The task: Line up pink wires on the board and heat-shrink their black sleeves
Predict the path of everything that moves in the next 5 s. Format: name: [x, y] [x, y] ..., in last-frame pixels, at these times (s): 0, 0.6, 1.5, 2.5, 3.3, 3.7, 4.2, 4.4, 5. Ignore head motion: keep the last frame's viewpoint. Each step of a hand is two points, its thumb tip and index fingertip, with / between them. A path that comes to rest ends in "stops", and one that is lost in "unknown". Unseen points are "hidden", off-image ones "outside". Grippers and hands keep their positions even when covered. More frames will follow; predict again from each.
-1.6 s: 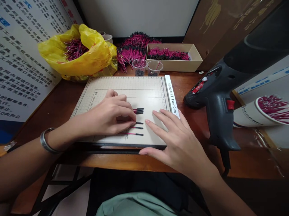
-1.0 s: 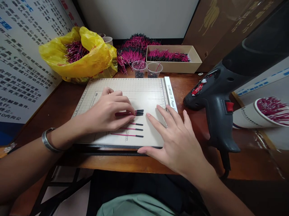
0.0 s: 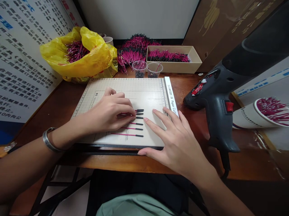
right hand: [137, 152]/[145, 120] [137, 151]/[145, 120] [139, 147]/[146, 118] [142, 139]/[145, 115] [140, 142]/[144, 115] [141, 142]/[145, 115] [141, 143]/[144, 116] stops

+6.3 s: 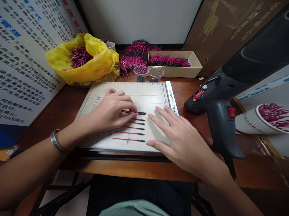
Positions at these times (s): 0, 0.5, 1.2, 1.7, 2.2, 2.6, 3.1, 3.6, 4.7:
right hand: [145, 141]/[148, 117] [153, 141]/[147, 114] [150, 142]/[146, 117] [151, 141]/[146, 117] [150, 142]/[145, 117] [152, 140]/[147, 117] [151, 136]/[147, 116] [149, 133]/[147, 114] [151, 132]/[148, 114]

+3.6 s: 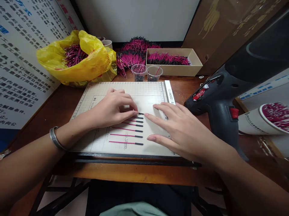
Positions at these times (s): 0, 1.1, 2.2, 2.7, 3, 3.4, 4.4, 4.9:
black heat gun: [234, 82] [234, 82] [234, 82] [234, 82] [234, 82] [234, 82] [245, 72] [278, 80]
pink wire with black sleeve: [136, 113] [136, 114] [130, 113] stops
left hand: [140, 113]/[135, 114] [139, 114]/[135, 115] [134, 108]/[131, 109] [130, 122]/[128, 118] [125, 129]/[126, 117] [123, 128]/[125, 115] [124, 128]/[124, 115] [116, 126]/[119, 120]
right hand: [147, 136]/[145, 115] [149, 135]/[146, 115] [149, 135]/[145, 114] [170, 158]/[169, 131] [167, 155]/[171, 131] [214, 134]/[250, 103] outside/[211, 74] unknown

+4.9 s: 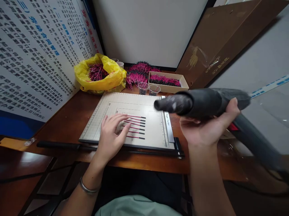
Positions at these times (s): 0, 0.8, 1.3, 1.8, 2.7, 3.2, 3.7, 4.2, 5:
black heat gun: [219, 103] [283, 110] [277, 113] [274, 110] [266, 104] [260, 106] [260, 101] [258, 101] [235, 84]
left hand: [129, 123]/[129, 120] [129, 127]/[125, 138] [129, 129]/[130, 120] [128, 130]/[130, 115] [127, 132]/[129, 114] [126, 133]/[131, 114] [126, 133]/[131, 115] [123, 131]/[129, 117] [133, 125]/[135, 114]
right hand: [235, 96]/[201, 95] [222, 117]/[247, 80] [260, 121]/[246, 80] unknown

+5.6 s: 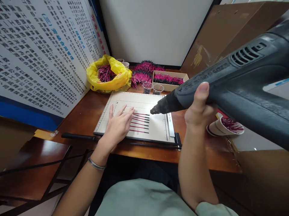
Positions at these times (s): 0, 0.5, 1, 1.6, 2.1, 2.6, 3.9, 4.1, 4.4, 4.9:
black heat gun: [233, 78] [231, 82] [235, 83] [232, 91] [233, 93] [232, 90] [230, 91] stops
left hand: [131, 116]/[135, 110] [130, 119]/[136, 112] [129, 123]/[128, 113] [127, 124]/[126, 114] [127, 124]/[126, 114] [126, 123]/[126, 114] [135, 124]/[135, 112] [135, 125]/[135, 114] [135, 126]/[135, 115] [134, 119]/[132, 108]
right hand: [205, 84]/[198, 83] [203, 85]/[198, 84] [212, 88]/[206, 77] [209, 92]/[202, 83] [212, 98]/[197, 87] [212, 91]/[199, 86] [210, 98]/[199, 85] [209, 97]/[202, 84] [207, 96]/[204, 84] [204, 94]/[195, 86]

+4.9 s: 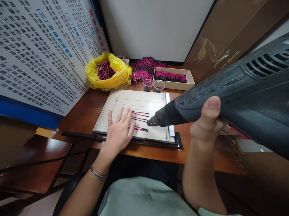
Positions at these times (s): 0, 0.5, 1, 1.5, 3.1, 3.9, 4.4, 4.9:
black heat gun: [239, 93] [237, 91] [245, 85] [237, 79] [209, 94] [206, 97] stops
pink wire with black sleeve: [140, 115] [141, 114] [141, 114] [141, 113] [141, 113] [141, 113] [143, 114] [139, 121]
pink wire with black sleeve: [140, 112] [140, 112] [141, 113] [141, 110] [141, 111] [141, 111] [142, 113] [139, 121]
right hand: [210, 98]/[199, 88] [210, 100]/[202, 88] [211, 91]/[206, 83] [206, 84]/[202, 80] [217, 92]/[194, 84] [232, 107]/[201, 104] unknown

